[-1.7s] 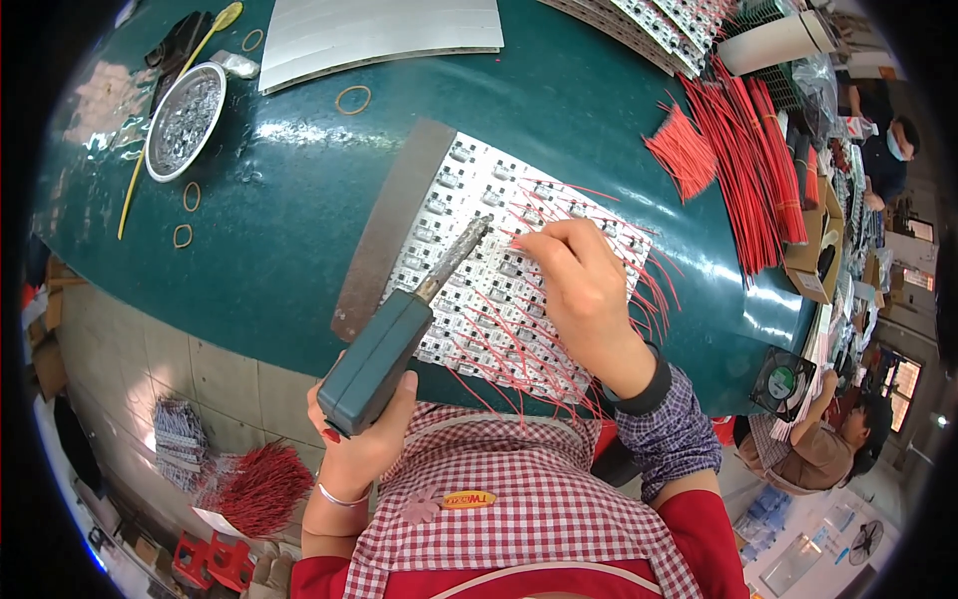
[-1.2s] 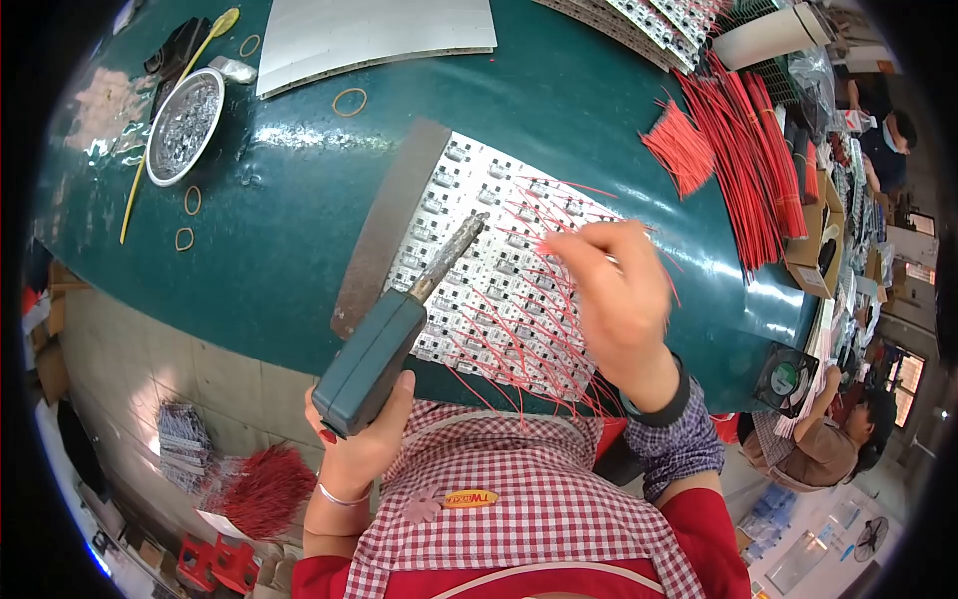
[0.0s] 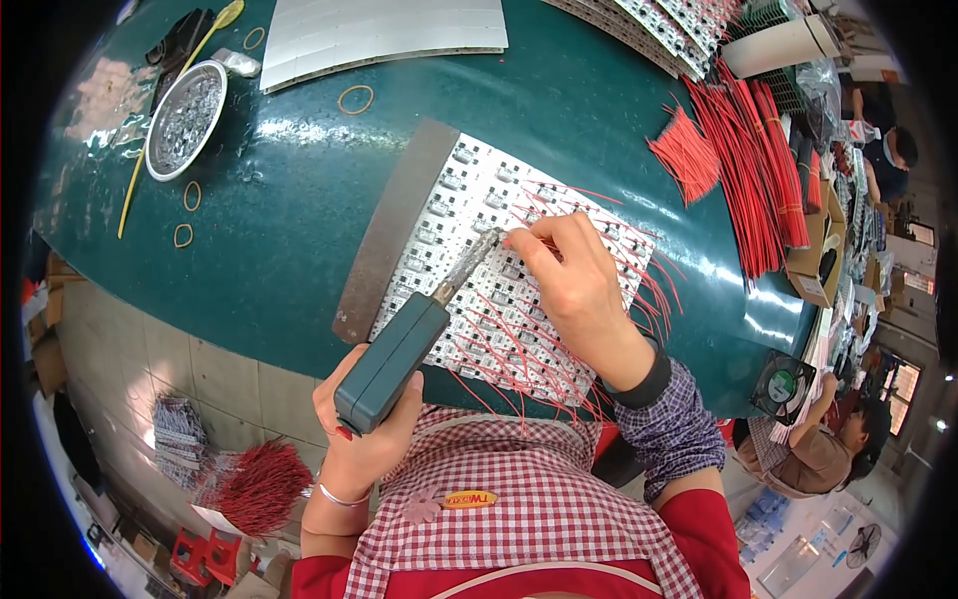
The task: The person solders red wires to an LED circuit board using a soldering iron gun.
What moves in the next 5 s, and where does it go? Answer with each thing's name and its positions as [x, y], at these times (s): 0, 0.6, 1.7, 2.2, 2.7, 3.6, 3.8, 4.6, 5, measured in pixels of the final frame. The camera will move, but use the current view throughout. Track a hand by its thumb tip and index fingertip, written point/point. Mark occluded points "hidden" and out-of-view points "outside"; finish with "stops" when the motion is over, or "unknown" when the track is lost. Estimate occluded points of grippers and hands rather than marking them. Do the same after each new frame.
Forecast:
dark green soldering iron gun: [401, 347] [380, 355] [395, 351] [292, 412] [326, 397] [380, 372] [383, 371] [370, 379] [383, 377]
small bunch of short red wires: [509, 241] [511, 241] [504, 251] [502, 249] [505, 253] [499, 262] [500, 262] [497, 267] [493, 268]
left hand: [414, 377]/[407, 368] [407, 382]/[393, 360] [408, 382]/[400, 371] [325, 411]/[285, 384] unknown
right hand: [538, 262]/[517, 236] [544, 260]/[518, 236] [528, 272]/[518, 249] [525, 268]/[515, 249] [531, 273]/[519, 251] [533, 278]/[510, 259] [532, 278]/[510, 258] [523, 292]/[507, 271] [517, 299]/[503, 272]

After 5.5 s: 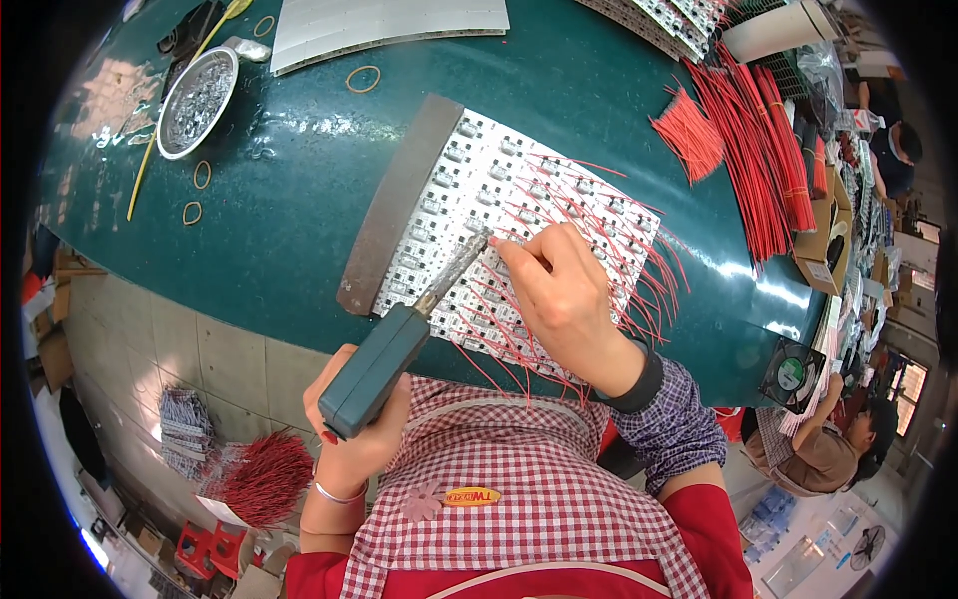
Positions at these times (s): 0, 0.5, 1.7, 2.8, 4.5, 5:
dark green soldering iron gun: [383, 355] [367, 365] [361, 379] [357, 379] [387, 256] [364, 266]
small bunch of short red wires: [497, 243] [501, 251] [495, 256] [494, 258] [498, 147] [498, 146]
left hand: [396, 380]/[389, 364] [392, 387]/[376, 361] [385, 395]/[376, 377] [382, 396]/[371, 374] [402, 287]/[390, 271] [395, 292]/[378, 275]
right hand: [521, 273]/[507, 248] [526, 265]/[509, 249] [526, 275]/[504, 255] [523, 273]/[502, 258] [519, 157]/[505, 145] [521, 158]/[509, 146]

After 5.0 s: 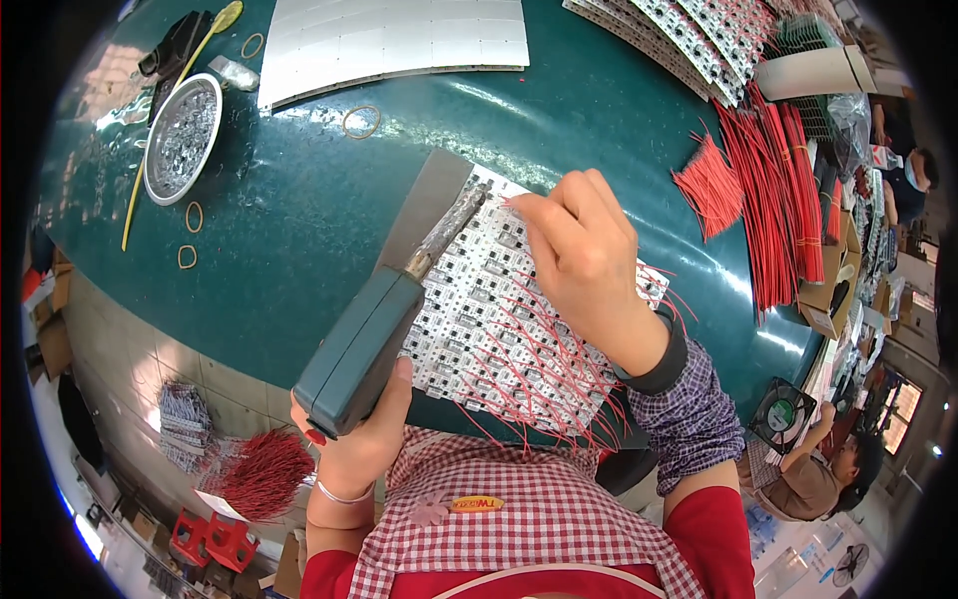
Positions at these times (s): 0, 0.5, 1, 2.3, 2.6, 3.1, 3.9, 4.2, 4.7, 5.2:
dark green soldering iron gun: [370, 334] [387, 328] [391, 329] [377, 348] [357, 362] [327, 339] [333, 344] [328, 345] [331, 345] [323, 346]
small bunch of short red wires: [510, 202] [505, 209] [504, 210] [499, 221] [500, 221] hidden hidden hidden hidden hidden
left hand: [402, 360]/[384, 343] [405, 359]/[391, 346] [406, 365]/[396, 352] [400, 378]/[384, 359] [393, 388]/[371, 363] [373, 374]/[339, 339] [367, 374]/[344, 347] [364, 374]/[340, 348] stops
right hand: [535, 214]/[523, 205] [524, 225]/[514, 212] [522, 225]/[512, 211] [520, 232]/[510, 222] [519, 231]/[512, 223] [683, 197]/[698, 182] [714, 190]/[719, 184] [712, 185]/[713, 178] [596, 260]/[611, 244] [577, 265]/[589, 258]

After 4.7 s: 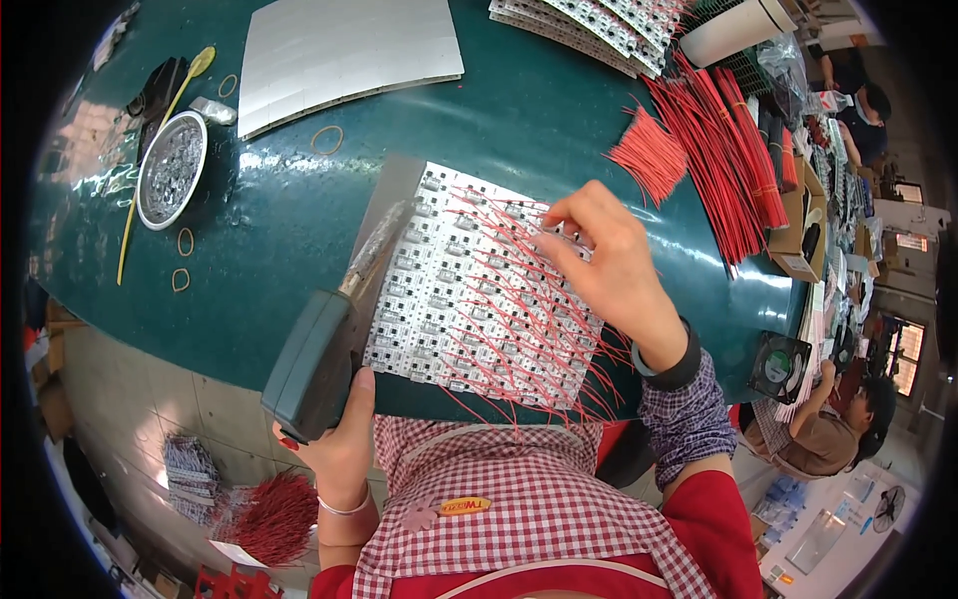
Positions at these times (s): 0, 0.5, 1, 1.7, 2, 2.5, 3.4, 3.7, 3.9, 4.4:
dark green soldering iron gun: [317, 347] [310, 349] [311, 348] [301, 354] [312, 352] [321, 349] [348, 342] [350, 342] [352, 342] [336, 354]
small bunch of short red wires: hidden hidden [623, 168] [587, 175] [591, 173] [474, 228] [447, 232] stops
left hand: [350, 372]/[325, 349] [346, 373]/[321, 349] [350, 374]/[321, 347] [337, 379]/[313, 354] [347, 379]/[324, 353] [355, 377]/[329, 350] [378, 376]/[352, 346] [377, 369]/[357, 350] [377, 371]/[358, 351] [370, 377]/[345, 352]
right hand: [549, 233]/[559, 217] [534, 243]/[544, 236] [634, 188]/[628, 181] [610, 182]/[607, 174] [614, 192]/[608, 185] [514, 238]/[487, 222] [475, 247]/[456, 231] [473, 248]/[457, 232] [471, 247]/[456, 232] [465, 244]/[459, 233]

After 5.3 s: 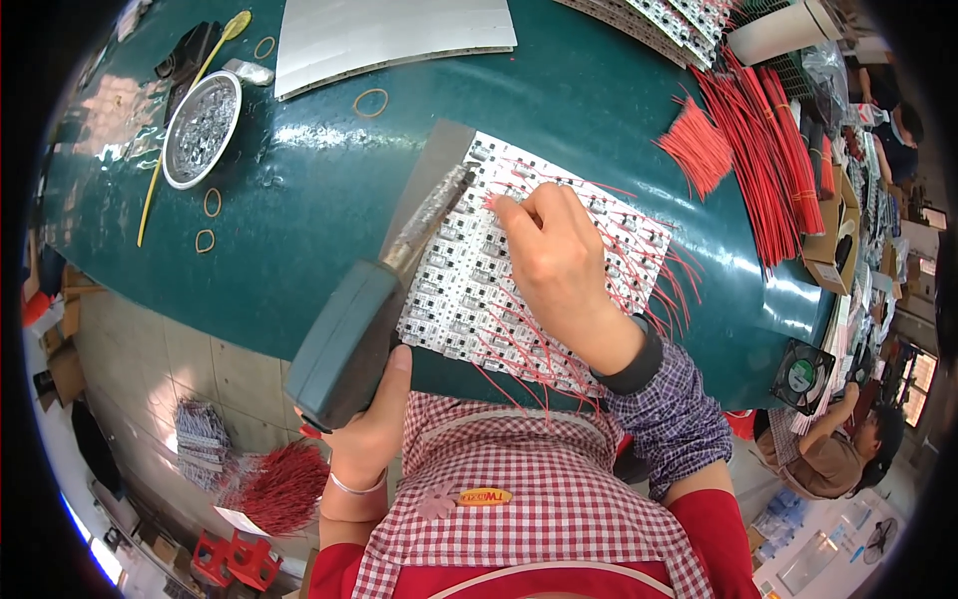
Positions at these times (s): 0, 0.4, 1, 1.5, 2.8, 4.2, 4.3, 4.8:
dark green soldering iron gun: [353, 326] [351, 335] [372, 334] [381, 323] [352, 334] [389, 325] [387, 324] [354, 338]
small bunch of short red wires: [493, 204] [522, 225] [497, 210] [494, 212] [561, 242] [486, 225] stops
left hand: [394, 354]/[371, 322] [387, 362]/[363, 327] [408, 362]/[386, 344] [411, 352]/[392, 339] [393, 363]/[367, 344] [406, 357]/[387, 346] [404, 357]/[386, 346] [391, 366]/[369, 347]
right hand: [519, 231]/[506, 202] [552, 246]/[536, 226] [519, 220]/[504, 208] [521, 221]/[504, 211] [580, 262]/[564, 244] [510, 238]/[496, 227] stops

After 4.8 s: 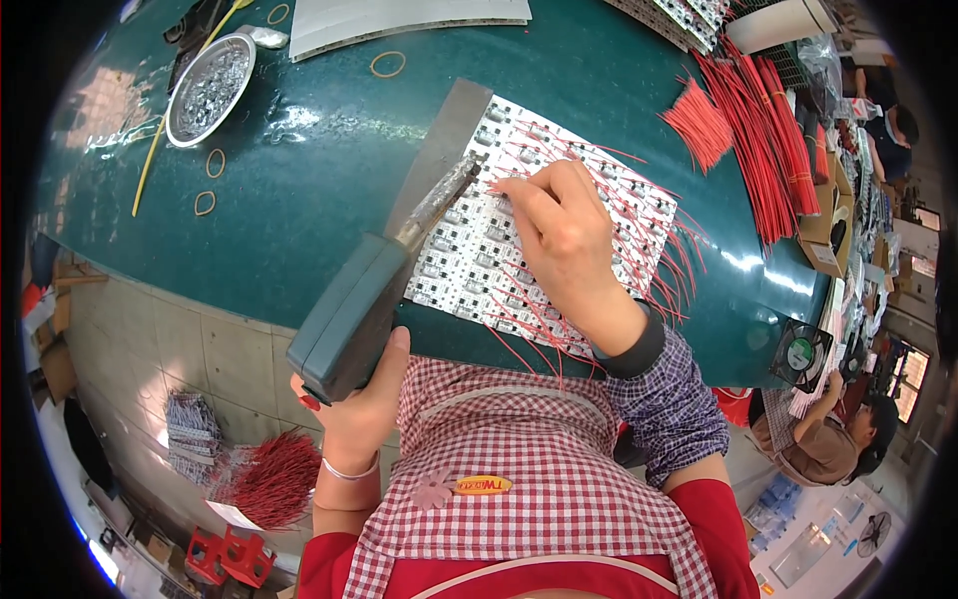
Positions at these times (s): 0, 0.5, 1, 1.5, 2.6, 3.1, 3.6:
dark green soldering iron gun: [358, 301] [379, 310] [385, 312] [353, 328] [388, 319] [362, 329] [362, 334]
small bunch of short red wires: [497, 187] [500, 197] [497, 199] [499, 201] [489, 212] [487, 213] [487, 223]
left hand: [397, 331]/[374, 311] [404, 339]/[386, 325] [403, 343]/[389, 327] [389, 359]/[361, 319] [401, 347]/[389, 340] [391, 352]/[372, 335] [387, 357]/[371, 339]
right hand: [516, 200]/[511, 189] [525, 208]/[510, 195] [526, 215]/[510, 193] [530, 218]/[510, 199] [510, 226]/[498, 210] [511, 236]/[504, 213] [515, 240]/[497, 225]

